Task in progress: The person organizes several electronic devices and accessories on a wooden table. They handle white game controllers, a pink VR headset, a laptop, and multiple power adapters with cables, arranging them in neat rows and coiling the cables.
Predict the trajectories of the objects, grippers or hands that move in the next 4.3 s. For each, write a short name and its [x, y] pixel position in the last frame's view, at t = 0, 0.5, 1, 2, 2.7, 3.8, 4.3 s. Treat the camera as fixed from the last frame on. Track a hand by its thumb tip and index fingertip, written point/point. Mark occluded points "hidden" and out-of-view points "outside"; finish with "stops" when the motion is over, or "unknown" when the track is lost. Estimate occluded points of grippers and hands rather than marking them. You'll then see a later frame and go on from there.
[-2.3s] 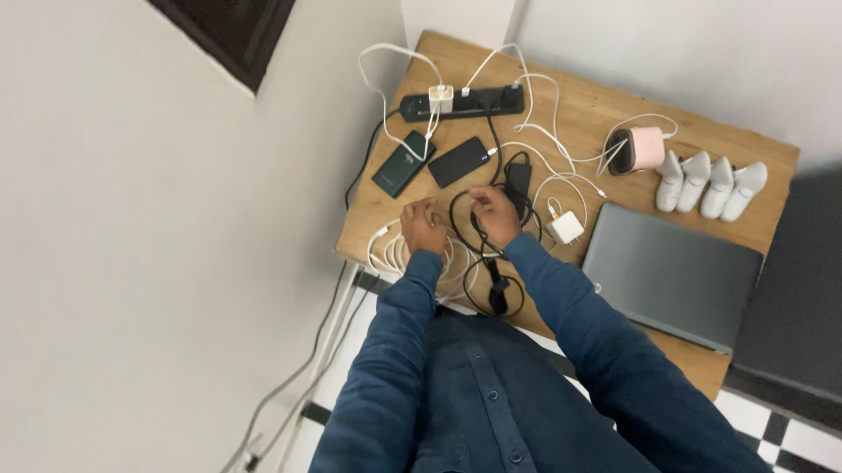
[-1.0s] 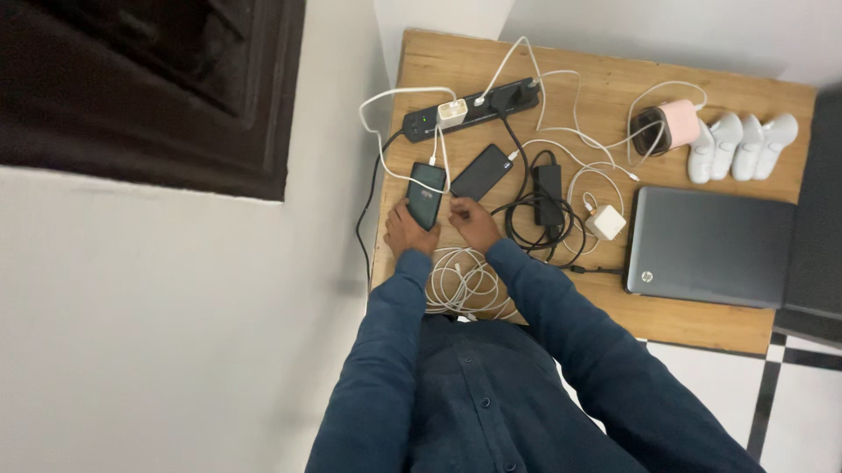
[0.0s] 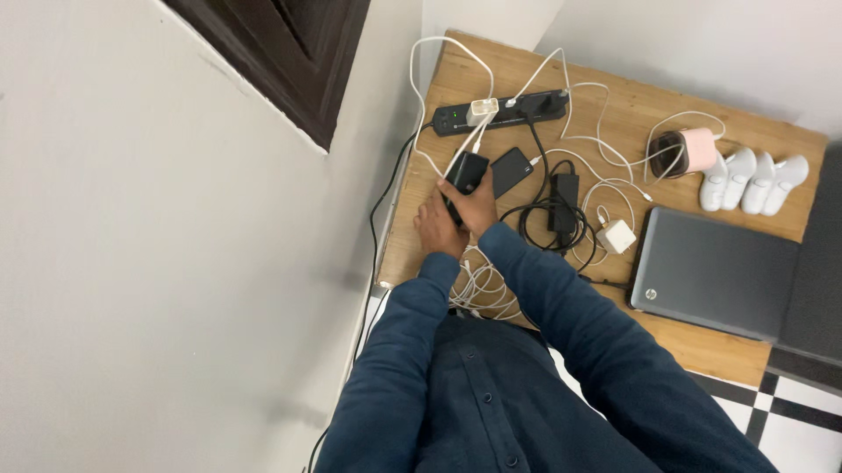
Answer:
dark green power bank: [464, 180] [473, 193] [467, 177] [432, 182] [421, 174] stops
black power bank: [508, 171] [508, 171] [508, 171] [508, 171] [508, 171] [508, 171] [511, 153]
thick white charging cable: [418, 92] [408, 120] [372, 131] [351, 154] [372, 116] stops
left hand: [464, 227]/[437, 187] [454, 185]/[458, 175] [451, 179]/[456, 162] [416, 197]/[412, 177] [393, 173]/[365, 154] [507, 189]/[491, 172] [513, 185]/[503, 159]
right hand: [441, 184]/[470, 165] [464, 198]/[478, 160] [448, 210]/[472, 157] [428, 209]/[440, 156] [494, 199]/[501, 160] [551, 198]/[555, 173] [540, 190]/[540, 169]

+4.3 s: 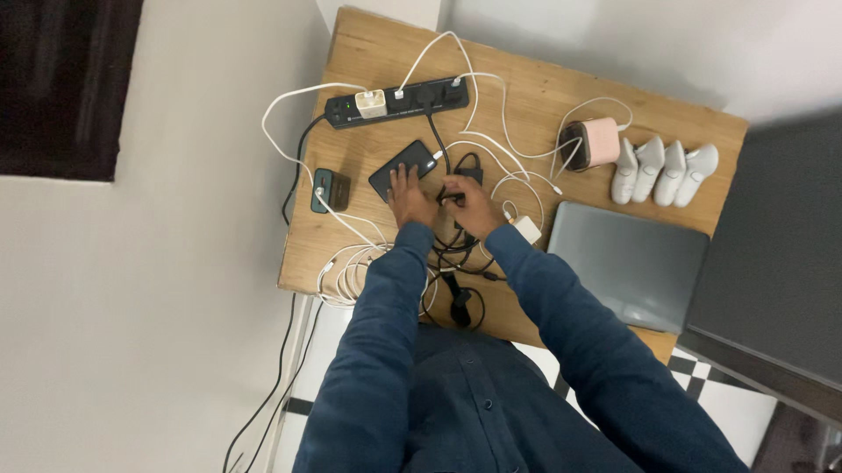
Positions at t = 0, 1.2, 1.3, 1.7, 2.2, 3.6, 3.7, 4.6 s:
black power bank: [403, 168] [410, 175] [410, 184] [410, 218] [424, 252] [485, 392] [476, 380] [476, 240]
white charging cable: [493, 151] [499, 131] [499, 140] [485, 158] [493, 178] [527, 175] [513, 170] [537, 126]
left hand: [427, 192]/[414, 164] [434, 185]/[394, 172] [433, 192]/[393, 183] [440, 217]/[396, 210] [454, 241]/[409, 221] [516, 292]/[453, 239] [511, 283]/[446, 229] [446, 195]/[427, 166]
right hand: [445, 204]/[444, 180] [441, 201]/[442, 181] [441, 204]/[441, 183] [437, 198]/[438, 189] [437, 194]/[427, 196] [524, 246]/[499, 229] [514, 239]/[491, 216] [496, 194]/[490, 185]

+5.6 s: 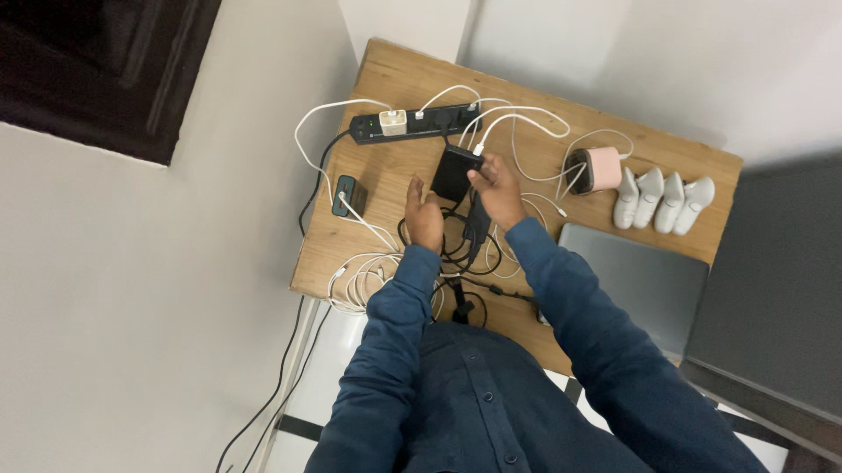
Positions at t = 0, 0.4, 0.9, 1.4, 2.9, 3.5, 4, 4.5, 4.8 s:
black power bank: [455, 173] [426, 168] [421, 172] [420, 171] [396, 194] [388, 216] stops
white charging cable: [559, 131] [544, 135] [538, 143] [542, 141] [486, 149] [465, 166] stops
left hand: [430, 194]/[416, 176] [427, 193]/[407, 178] [424, 192]/[401, 176] [425, 194]/[399, 177] [425, 216]/[398, 206] [436, 223]/[410, 205] [446, 241]/[432, 217] [393, 270]/[389, 257] [379, 279]/[375, 267]
right hand: [470, 174]/[475, 156] [441, 174]/[442, 159] [437, 180]/[433, 163] [437, 180]/[434, 164] [418, 185]/[425, 180] [448, 187]/[446, 181] [489, 205]/[485, 197] [466, 246]/[461, 239] [449, 251]/[448, 244]

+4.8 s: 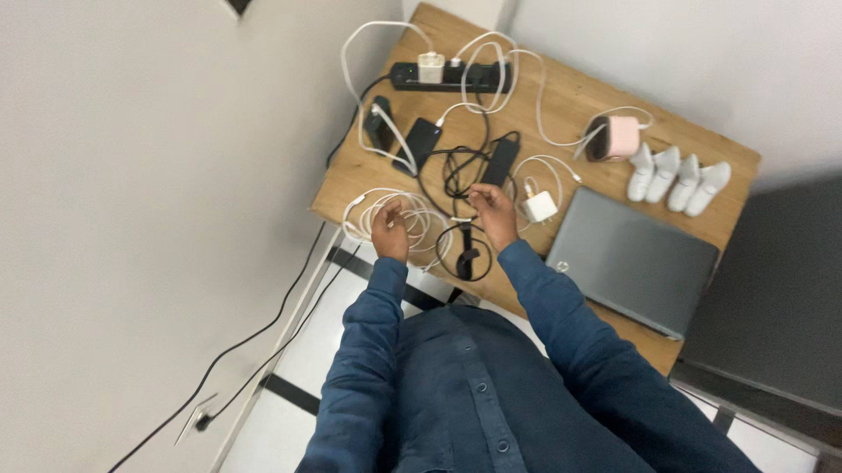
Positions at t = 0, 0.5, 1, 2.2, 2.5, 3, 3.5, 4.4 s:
dark green power bank: [379, 125] [379, 125] [379, 125] [379, 125] [379, 125] [379, 125] [379, 125] [399, 143]
thick white charging cable: [350, 84] [350, 84] [350, 84] [350, 84] [350, 84] [350, 84] [358, 99] [366, 95]
left hand: [399, 215]/[397, 203] [380, 250]/[364, 245] [387, 251]/[382, 249] [383, 253]/[378, 248] [377, 242]/[378, 235] [372, 237]/[350, 238] [396, 167]/[370, 150] [404, 151]/[391, 136]
right hand: [473, 193]/[471, 187] [415, 251]/[411, 236] [408, 260]/[399, 229] [408, 245]/[406, 239] [410, 238]/[405, 229] [414, 249]/[411, 225] [403, 174]/[412, 172] [391, 137]/[398, 131]

